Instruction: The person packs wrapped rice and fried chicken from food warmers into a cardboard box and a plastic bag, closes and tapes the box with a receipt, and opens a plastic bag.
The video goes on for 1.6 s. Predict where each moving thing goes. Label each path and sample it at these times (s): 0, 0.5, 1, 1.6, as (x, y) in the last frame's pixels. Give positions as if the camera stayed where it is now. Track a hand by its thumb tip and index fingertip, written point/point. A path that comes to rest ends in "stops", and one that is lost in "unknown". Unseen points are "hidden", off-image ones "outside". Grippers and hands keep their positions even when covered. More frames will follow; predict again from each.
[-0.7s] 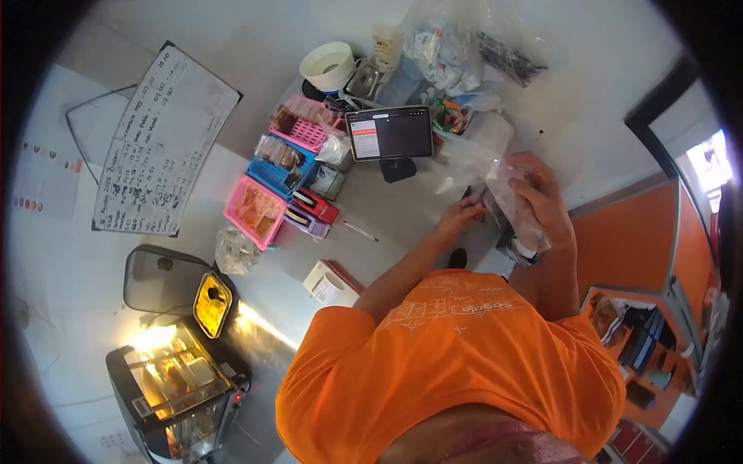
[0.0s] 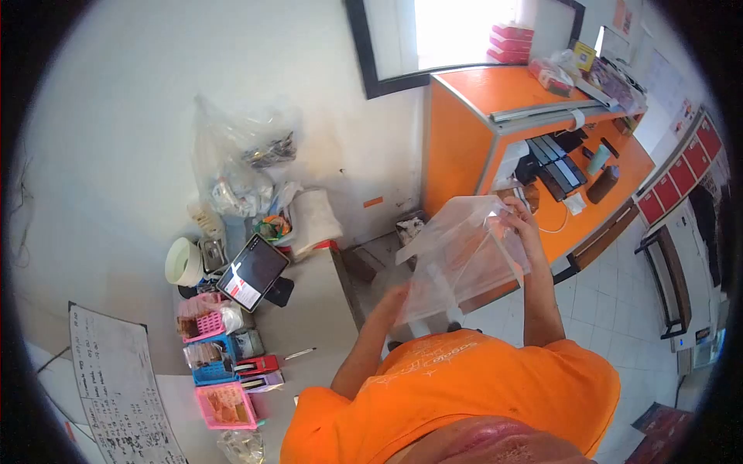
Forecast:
clear plastic bag: (462, 255) (524, 278) (520, 318) (535, 299)
left hand: (411, 283)/(420, 280) (482, 287)/(483, 289) (538, 317)/(535, 310) (521, 295)/(516, 293)
right hand: (503, 215)/(502, 204) (579, 255)/(581, 245) (547, 306)/(554, 305) (546, 301)/(559, 275)

